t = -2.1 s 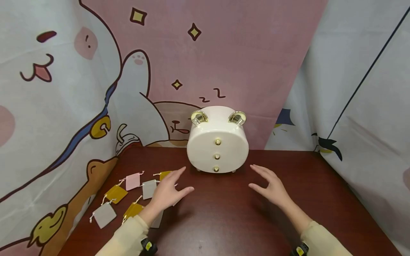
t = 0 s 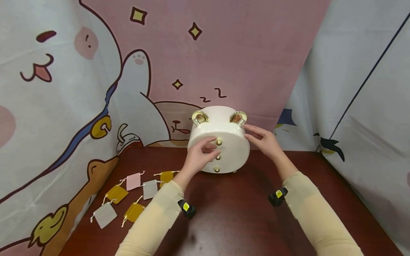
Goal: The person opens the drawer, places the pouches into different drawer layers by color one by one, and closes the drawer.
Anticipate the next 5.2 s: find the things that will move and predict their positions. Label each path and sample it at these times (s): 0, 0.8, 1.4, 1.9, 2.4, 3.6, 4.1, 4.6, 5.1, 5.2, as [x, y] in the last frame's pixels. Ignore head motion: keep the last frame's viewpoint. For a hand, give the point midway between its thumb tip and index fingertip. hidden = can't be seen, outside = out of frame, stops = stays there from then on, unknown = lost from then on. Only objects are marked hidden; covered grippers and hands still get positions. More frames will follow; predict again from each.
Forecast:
cream drawer with gold knob: [219, 139] [219, 139] [220, 140] [220, 140] [221, 141] [220, 155] [220, 158] stops
left hand: [223, 146] [226, 144] [225, 143] [225, 143] [226, 148] [227, 168] [228, 173] stops

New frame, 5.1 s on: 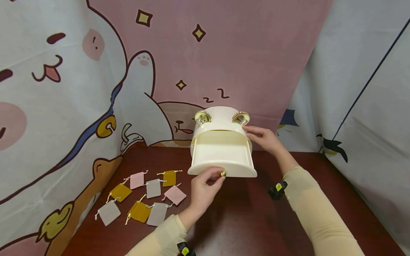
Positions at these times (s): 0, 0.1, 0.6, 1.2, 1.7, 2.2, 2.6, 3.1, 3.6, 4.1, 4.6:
left hand: [229, 175] [229, 175] [228, 176] [211, 181] [187, 184] [164, 177] [161, 176] [160, 179] [159, 183] [160, 183] [158, 176]

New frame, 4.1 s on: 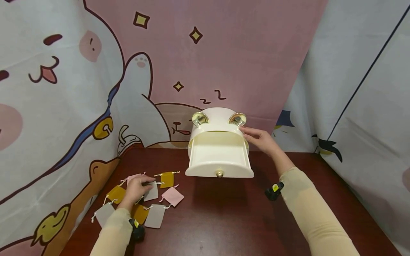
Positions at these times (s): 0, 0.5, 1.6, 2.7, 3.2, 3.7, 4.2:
gray drawstring pouch: [151, 191] [152, 187] [176, 155] [221, 146] [224, 153] stops
left hand: [158, 184] [156, 177] [182, 143] [229, 132] [233, 132] [224, 139] [207, 143]

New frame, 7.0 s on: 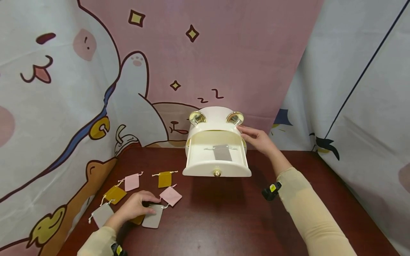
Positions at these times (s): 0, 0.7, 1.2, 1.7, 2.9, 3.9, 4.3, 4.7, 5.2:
gray drawstring pouch: [152, 216] [153, 216] [152, 214] [151, 206] [163, 161] [194, 141] [202, 142] [208, 153] [208, 153]
left hand: [162, 209] [163, 208] [163, 205] [159, 195] [168, 149] [199, 128] [208, 130] [214, 135] [204, 138]

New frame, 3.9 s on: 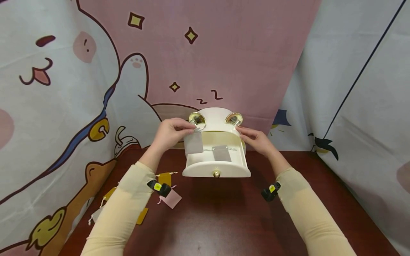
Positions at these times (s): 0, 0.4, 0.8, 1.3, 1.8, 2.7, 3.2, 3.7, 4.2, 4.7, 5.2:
gray drawstring pouch: [193, 142] [201, 143] [207, 154] stops
gray drawstring pouch: [97, 216] [97, 216] [97, 216] [97, 216] [97, 216] [97, 216] [97, 216] [97, 216] [97, 216] [97, 216] [106, 217]
left hand: [199, 129] [207, 131] [213, 136] [204, 139] [190, 146] [143, 167] [121, 177] [115, 190] [111, 201] [110, 207] [111, 207]

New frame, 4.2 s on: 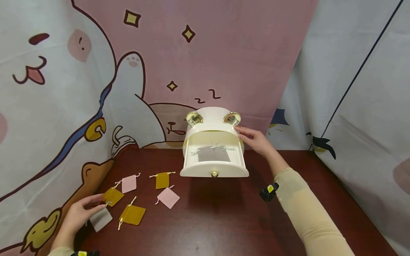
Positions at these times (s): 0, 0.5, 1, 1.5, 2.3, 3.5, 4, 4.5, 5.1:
gray drawstring pouch: [101, 218] [101, 218] [101, 219] [101, 218] [108, 212] [139, 179] [153, 163] [172, 154] [201, 146]
left hand: [108, 201] [107, 208] [108, 208] [108, 207] [113, 198] [145, 164] [161, 148] [180, 139] [211, 132]

